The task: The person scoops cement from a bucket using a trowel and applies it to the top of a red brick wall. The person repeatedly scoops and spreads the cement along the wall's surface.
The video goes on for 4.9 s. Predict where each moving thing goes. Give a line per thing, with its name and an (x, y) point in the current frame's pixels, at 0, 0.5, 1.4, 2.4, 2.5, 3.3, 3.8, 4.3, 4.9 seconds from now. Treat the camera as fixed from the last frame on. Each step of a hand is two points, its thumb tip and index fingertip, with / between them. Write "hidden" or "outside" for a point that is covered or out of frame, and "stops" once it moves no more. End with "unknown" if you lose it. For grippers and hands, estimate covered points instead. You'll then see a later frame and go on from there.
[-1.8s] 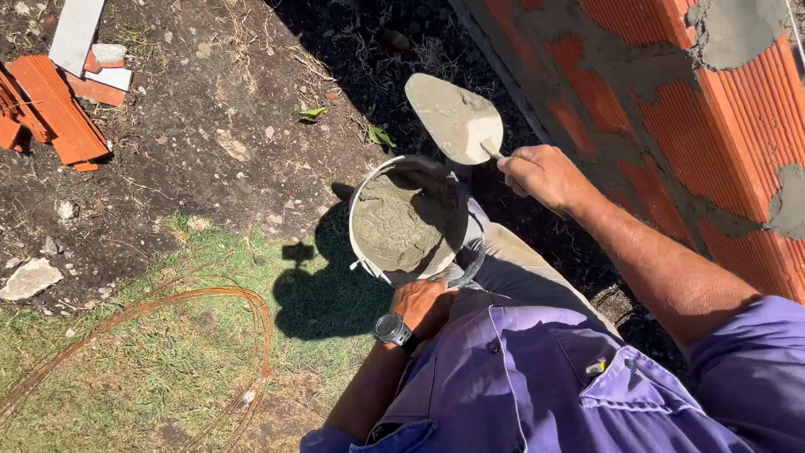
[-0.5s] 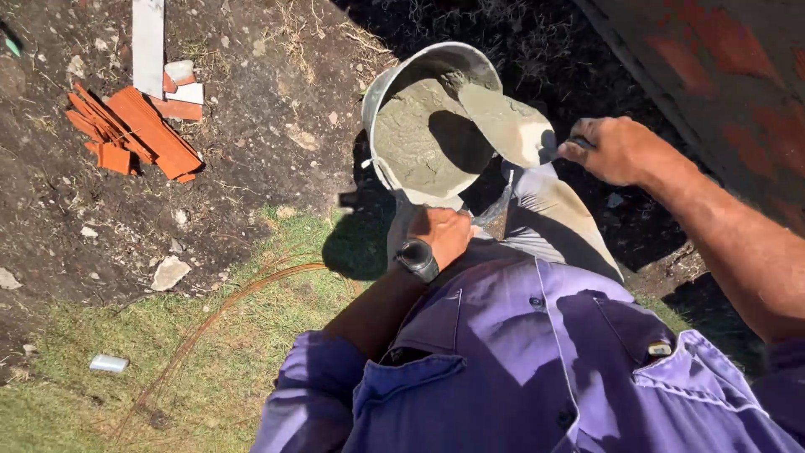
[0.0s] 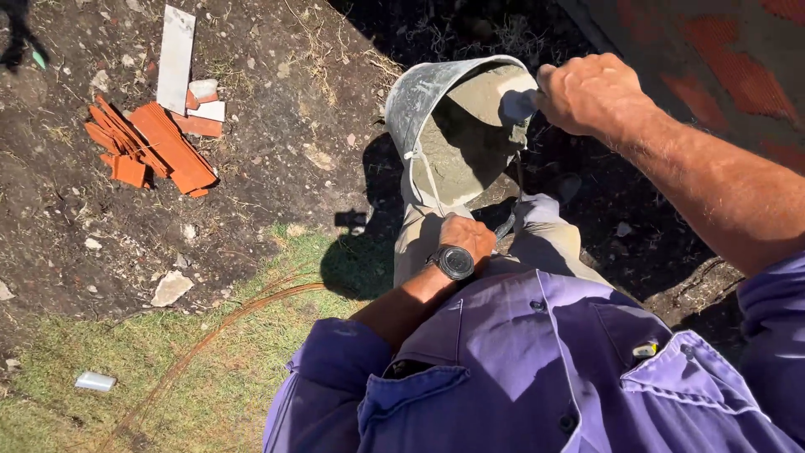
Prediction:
gray cement bucket: (455, 128) (478, 146) (470, 156) (456, 165) (453, 165) (432, 160) (415, 151) (432, 156) (447, 156)
metal trowel with wooden handle: (501, 97) (547, 165) (720, 74) outside outside outside outside (683, 67) (483, 147)
left hand: (479, 238)/(479, 248) (504, 249)/(495, 255) (514, 255)/(495, 253) (493, 268)/(476, 263) (478, 265)/(472, 263) (480, 262)/(461, 258) (425, 224)/(413, 248) (440, 272)/(483, 243) (510, 262)/(504, 255)
right hand: (544, 93)/(562, 92) (608, 183)/(622, 176) (702, 153)/(734, 171) (682, 33)/(694, 58) (662, 22)/(677, 47) outside/(620, 36) outside/(654, 11) (705, 131)/(712, 150) (503, 128)/(512, 146)

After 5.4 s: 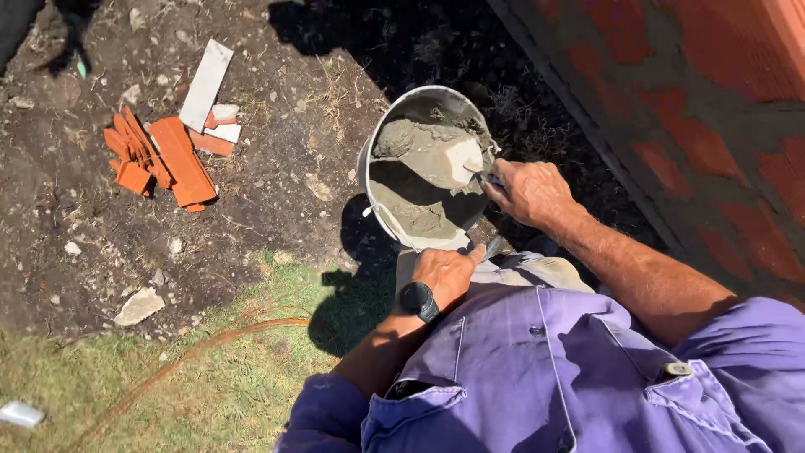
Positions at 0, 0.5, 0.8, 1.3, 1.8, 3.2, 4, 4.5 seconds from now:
gray cement bucket: (425, 166) (430, 193) (434, 189) (451, 181) stops
metal trowel with wooden handle: (443, 157) (598, 71) (585, 106) (480, 189) (465, 155) (666, 40) (751, 1) (671, 30)
left hand: (467, 266)/(481, 247) (459, 290)/(479, 267) (459, 284)/(484, 265) (490, 289)/(496, 273) (481, 277)/(494, 259) (470, 281)/(494, 261) stops
right hand: (490, 186)/(503, 181) (643, 101)/(650, 123) (645, 131)/(660, 148) (517, 178)/(511, 182) (498, 169)/(514, 168) (649, 93)/(657, 117) (703, 53)/(700, 76) (644, 80)/(639, 106)

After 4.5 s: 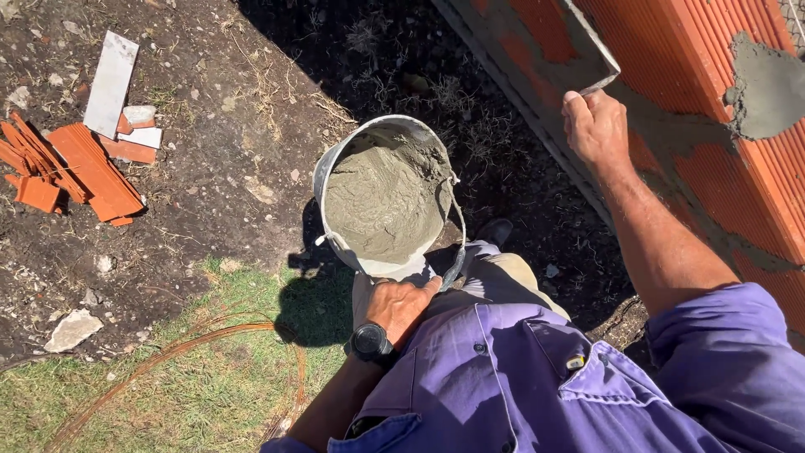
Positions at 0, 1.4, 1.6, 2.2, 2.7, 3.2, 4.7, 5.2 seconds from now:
gray cement bucket: (384, 195) (386, 201) (392, 203) (392, 193) (385, 194) (390, 191) (358, 176) (323, 180)
metal trowel with wooden handle: (595, 45) (572, 12) (595, 27) (451, 199) (596, 51) (661, 74) (390, 159) outside
left hand: (415, 297)/(438, 278) (422, 312)/(434, 281) (415, 315)/(438, 284) (430, 296)/(441, 282) (415, 295)/(433, 281) (417, 297)/(440, 278) (402, 278)/(419, 258) (358, 286)/(380, 257)
right hand: (571, 96)/(567, 122) (605, 39)/(618, 62) (624, 63)/(633, 88) (495, 216)/(503, 237) (563, 104)/(564, 131) (595, 136)/(587, 162) (454, 183)/(465, 173) outside

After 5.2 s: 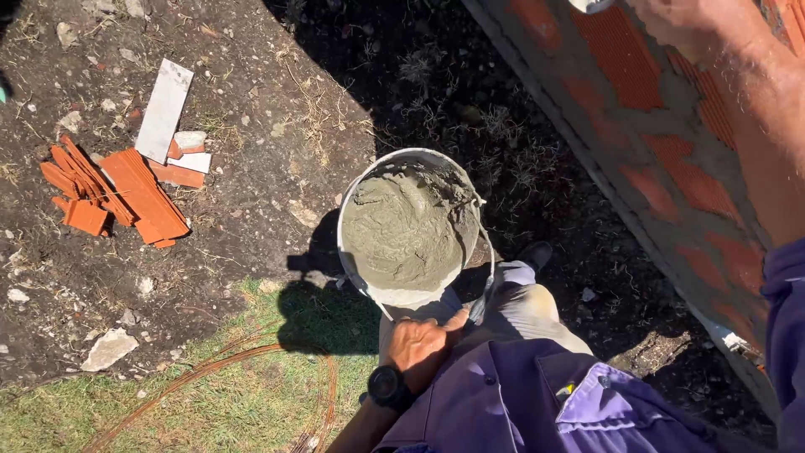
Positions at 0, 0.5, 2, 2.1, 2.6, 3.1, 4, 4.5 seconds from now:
gray cement bucket: (409, 226) (386, 223) (352, 73) (343, 72) (309, 63) (304, 83) (371, 75) (374, 82)
metal trowel with wooden handle: (591, 5) (582, 68) outside outside outside outside (423, 65) (432, 67)
left hand: (445, 336)/(468, 308) (435, 314)/(438, 281) (411, 168)/(405, 149) (398, 174)/(396, 154) (365, 165)/(369, 178) (359, 178)/(362, 174) (459, 186)/(443, 210) (461, 214)/(456, 195)
right hand: (627, 18)/(639, 31) (577, 129)/(584, 150) outside/(563, 20) outside/(562, 20) outside/(575, 19) outside (494, 67)/(514, 76) (473, 50)/(491, 55)

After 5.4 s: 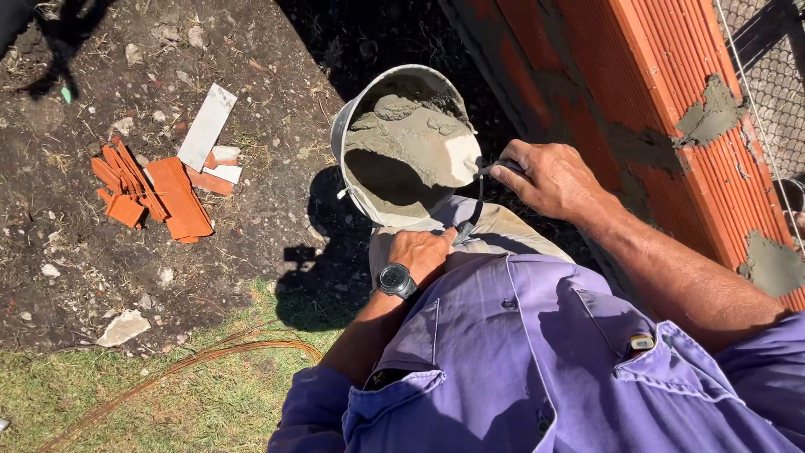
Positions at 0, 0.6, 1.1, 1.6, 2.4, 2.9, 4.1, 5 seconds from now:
gray cement bucket: (402, 145) (400, 159) (409, 153) (411, 145) (408, 154) (400, 156) (391, 150) (385, 157)
metal trowel with wooden handle: (434, 148) (492, 92) (431, 160) (432, 128) (562, 51) (582, 33) (576, 40) (522, 13)
left hand: (446, 246)/(451, 234) (450, 258)/(448, 247) (443, 257)/(457, 247) (451, 249)/(449, 238) (439, 251)/(446, 242) (440, 258)/(445, 240) (426, 253)/(433, 237) (434, 254)/(437, 230)
right hand: (498, 172)/(509, 165) (537, 127)/(550, 143) (459, 147)/(455, 148) (466, 155)/(482, 149) (581, 121)/(581, 142) (550, 87)/(551, 111) (550, 87)/(544, 112) (548, 47)/(568, 71)

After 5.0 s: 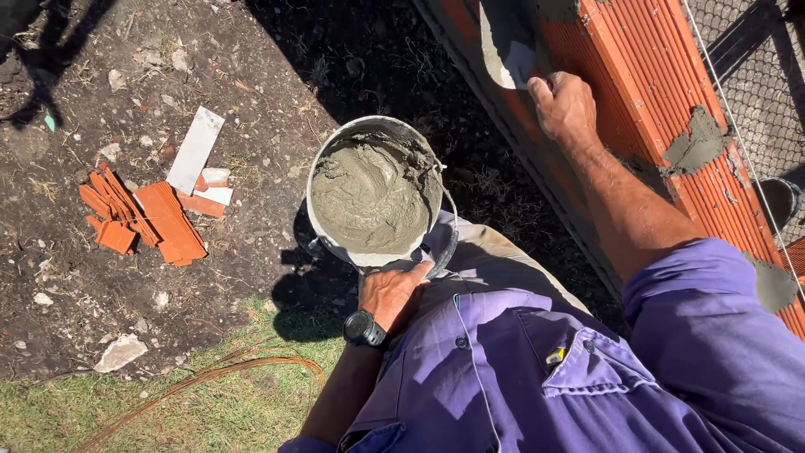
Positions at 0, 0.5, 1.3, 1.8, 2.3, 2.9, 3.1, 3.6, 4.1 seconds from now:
gray cement bucket: (375, 189) (381, 188) (387, 174) (393, 174) (371, 162) (345, 195) (338, 202) (320, 181) (292, 191)
metal trowel with wooden handle: (507, 45) (540, 56) (401, 197) (417, 152) (386, 155) (372, 170) (476, 18) (333, 65) hidden
left hand: (428, 285)/(429, 260) (446, 252)/(423, 265) (442, 277)/(438, 268) (443, 276)/(440, 268) (431, 280)/(430, 261) (395, 287)/(403, 270) (387, 294)/(404, 274) (385, 261)/(386, 250) (351, 237)/(359, 214)
right hand: (534, 78)/(555, 102) (562, 105)/(569, 124) (450, 206)/(464, 212) (438, 137)/(466, 131) (429, 156)/(443, 144) (427, 159)/(440, 162) (497, 30)/(518, 53) (387, 109)/(409, 141) unknown

